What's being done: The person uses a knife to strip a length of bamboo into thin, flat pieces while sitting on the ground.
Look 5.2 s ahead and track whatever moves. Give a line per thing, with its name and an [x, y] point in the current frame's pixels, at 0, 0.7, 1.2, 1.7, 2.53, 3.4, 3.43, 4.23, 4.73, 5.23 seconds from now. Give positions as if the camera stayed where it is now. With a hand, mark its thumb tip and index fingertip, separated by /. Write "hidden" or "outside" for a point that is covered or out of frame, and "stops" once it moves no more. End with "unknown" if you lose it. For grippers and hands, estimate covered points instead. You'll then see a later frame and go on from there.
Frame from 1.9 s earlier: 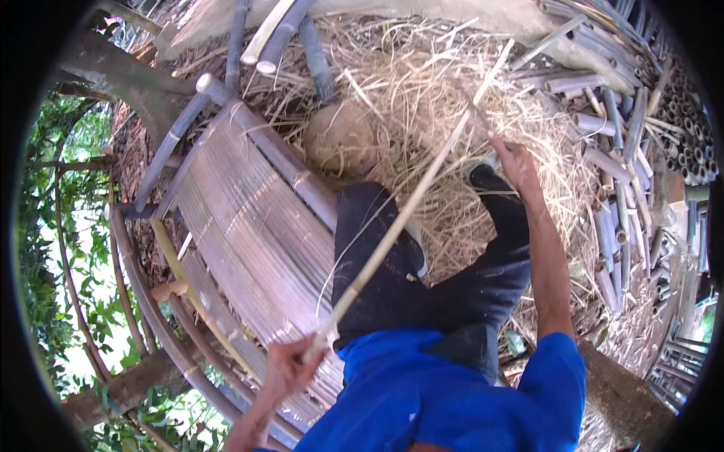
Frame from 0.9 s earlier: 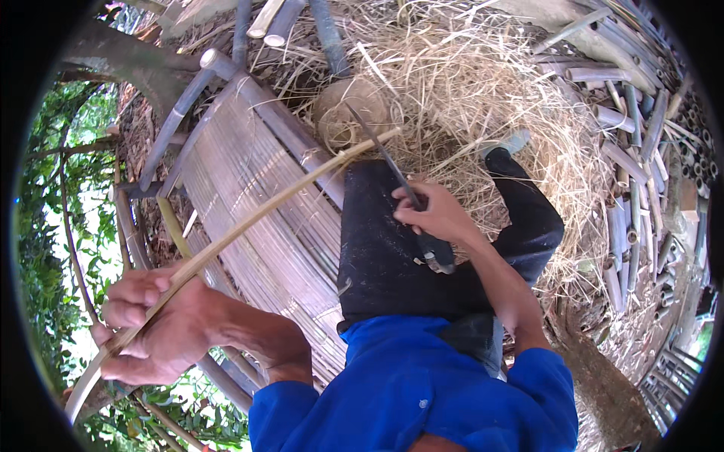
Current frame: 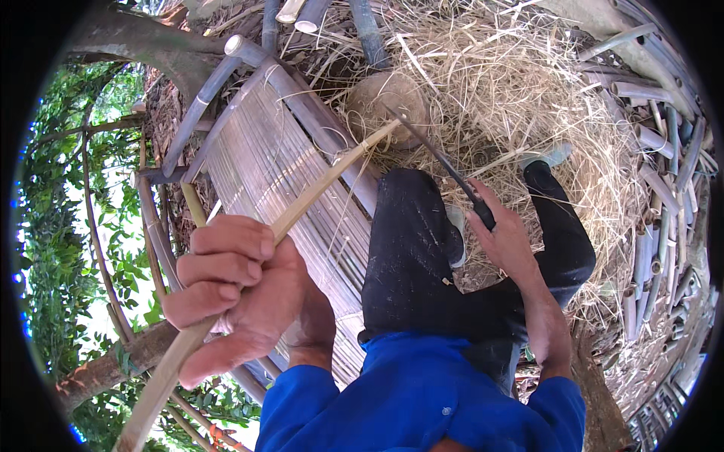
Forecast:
long knife with black handle: [447, 166] [298, 234] [357, 143] [327, 173] [381, 155] [417, 125] [418, 123] [413, 117] [415, 120] [406, 112]
thin pale bamboo strip: [271, 232] [329, 191] [321, 193] [317, 191] [334, 166] [349, 181] [350, 180] [354, 184] [355, 181] [348, 186]
left hand: [196, 393]/[224, 301] [218, 415]/[249, 324] [211, 413]/[242, 319] [197, 400]/[229, 325] [162, 291]/[201, 298] [160, 280]/[196, 266] [161, 279]/[197, 264] [163, 281]/[202, 258] [163, 293]/[203, 264] [168, 303]/[207, 268]
right hand: [469, 220]/[478, 183] [386, 230]/[394, 199] [405, 181]/[416, 167] [392, 197]/[400, 179] [412, 156]/[421, 144] [425, 138]/[434, 130] [426, 137]/[434, 130] [418, 136]/[427, 125] stops

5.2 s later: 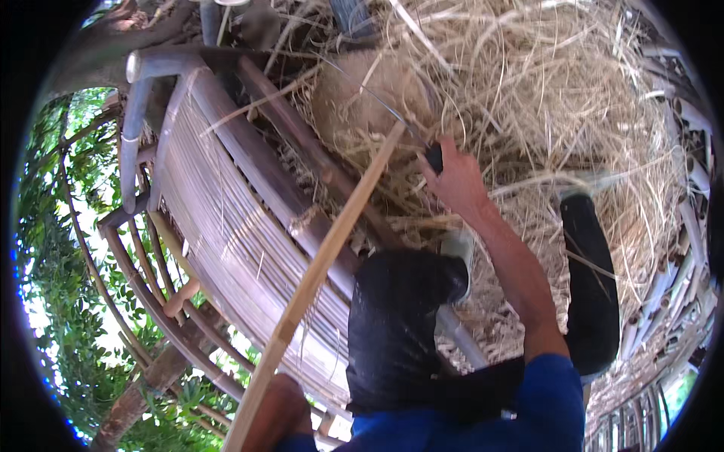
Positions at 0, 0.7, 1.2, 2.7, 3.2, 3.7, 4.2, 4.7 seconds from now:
long knife with black handle: [402, 121] [418, 123] [432, 139] [287, 264] [475, 172] [361, 273] [264, 366] [335, 228]
thin pale bamboo strip: [313, 280] [318, 276] [295, 304] [245, 387] [244, 332] [260, 407] [269, 424] [269, 390]
right hand: [422, 165]/[437, 151] [427, 157]/[441, 142] [439, 179]/[456, 163] [380, 282]/[395, 271] [469, 181]/[482, 168] [390, 306]/[410, 289] [372, 347]/[384, 335] [404, 269]/[421, 257]

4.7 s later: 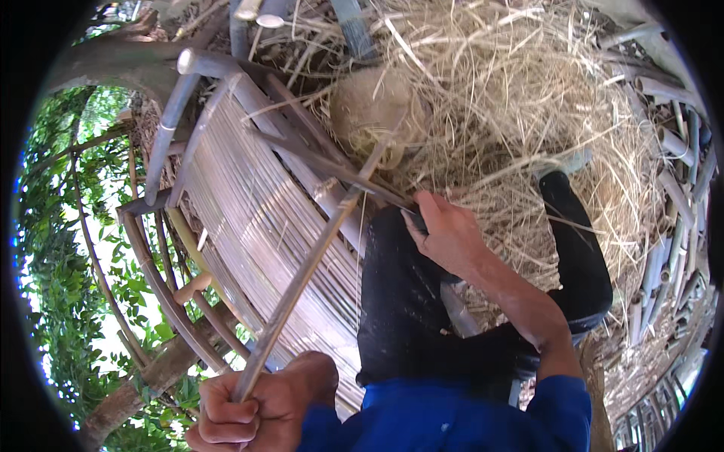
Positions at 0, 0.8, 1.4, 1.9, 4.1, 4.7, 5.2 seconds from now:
long knife with black handle: [356, 181] [423, 156] [410, 152] [426, 160] [541, 178] [532, 184] [537, 182]
thin pale bamboo strip: [300, 280] [298, 253] [307, 248] [299, 249] outside [254, 332] [293, 324]
right hand: [410, 214]/[423, 202] [427, 171]/[438, 160] [421, 170]/[432, 160] [429, 175]/[441, 166] [529, 216]/[540, 209] stops

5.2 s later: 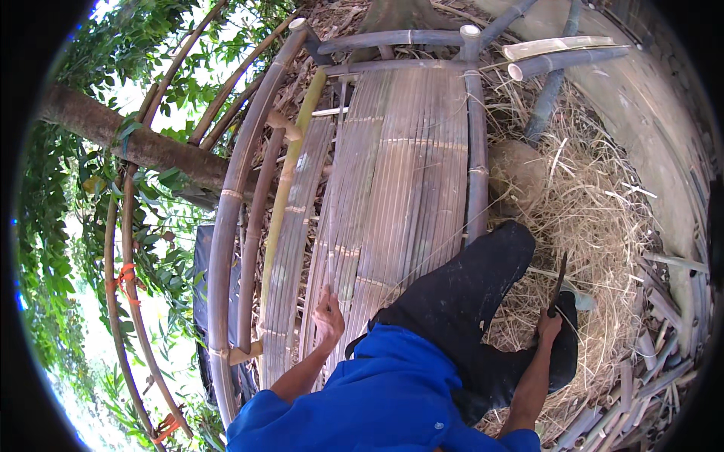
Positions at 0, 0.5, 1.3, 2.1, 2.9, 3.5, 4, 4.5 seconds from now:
long knife with black handle: [558, 288] [556, 288] [555, 280] [571, 264] [602, 245] [602, 238] [558, 237] [524, 201]
wider flat bamboo strip: hidden hidden hidden [263, 243] [361, 79] [430, 137] [503, 218] [464, 190]
left hand: [329, 296]/[322, 286] [325, 292]/[317, 283] [272, 267]/[262, 262] [264, 241]/[261, 245] [450, 74]/[426, 66] [678, 277]/[537, 215] unknown
right hand: [541, 307]/[547, 312] [541, 307]/[545, 314] [546, 300]/[548, 308] [557, 289]/[557, 297] [576, 272]/[575, 280] [570, 266]/[573, 270] [537, 280]/[549, 277] [514, 247]/[524, 244]

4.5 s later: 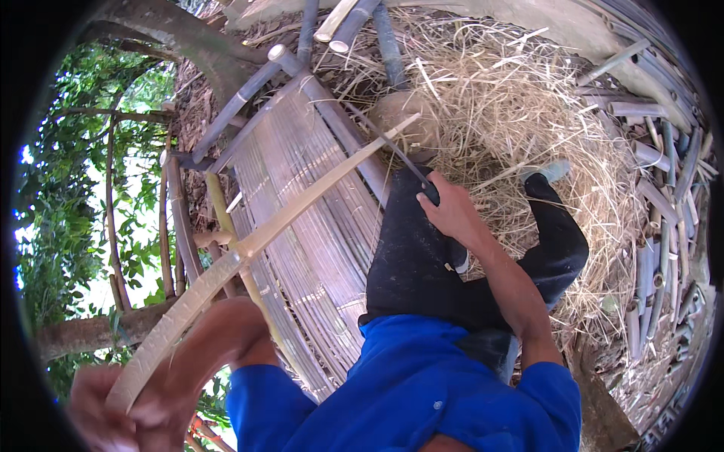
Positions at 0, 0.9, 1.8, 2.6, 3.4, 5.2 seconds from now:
long knife with black handle: [398, 153] [416, 153] [390, 153] [349, 121] [398, 139] [415, 121]
wider flat bamboo strip: [251, 245] [304, 148] [328, 151] [315, 118] [316, 129] [305, 132]
right hand: [422, 196]/[431, 184] [428, 177]/[437, 164] [408, 173]/[415, 161] [390, 157]/[397, 144] [406, 158]/[411, 151] [429, 154]/[436, 149]

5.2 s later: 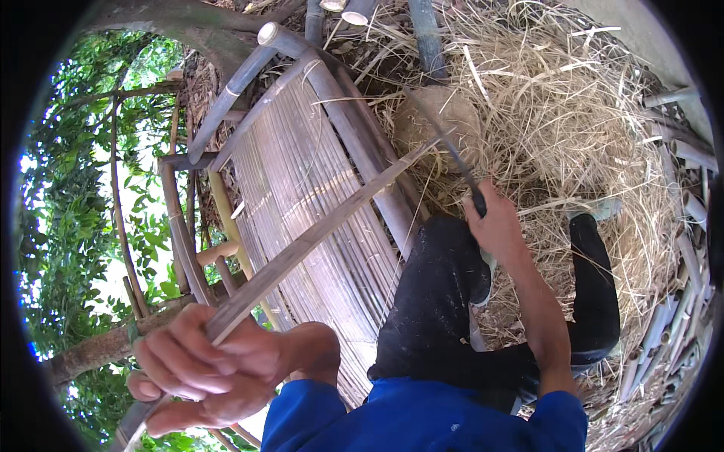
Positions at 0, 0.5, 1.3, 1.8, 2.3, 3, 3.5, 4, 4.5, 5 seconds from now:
long knife with black handle: [452, 149] [336, 230] [409, 166] [445, 151] [425, 198] [414, 197] [446, 152] [458, 161] [296, 284] [300, 284]
wider flat bamboo strip: [277, 269] [289, 320] [304, 271] [324, 245] [281, 279] [296, 279] [315, 240] [286, 262] [309, 291] [321, 271]
left hand: [155, 434]/[169, 409] outside/[204, 425] [182, 443]/[193, 407] [171, 431]/[191, 406] [172, 433]/[136, 391] [176, 440]/[166, 412] [156, 405]/[166, 387] [157, 420]/[158, 386] outside/[205, 419] outside/[206, 422]
right hand: [465, 203]/[475, 194] [405, 286]/[408, 268] [428, 220]/[440, 214] [469, 187]/[473, 178] [441, 219]/[453, 211] [435, 225]/[442, 220] [461, 179]/[463, 167] [475, 200]/[482, 185] [397, 311]/[398, 292] [400, 306]/[410, 296]

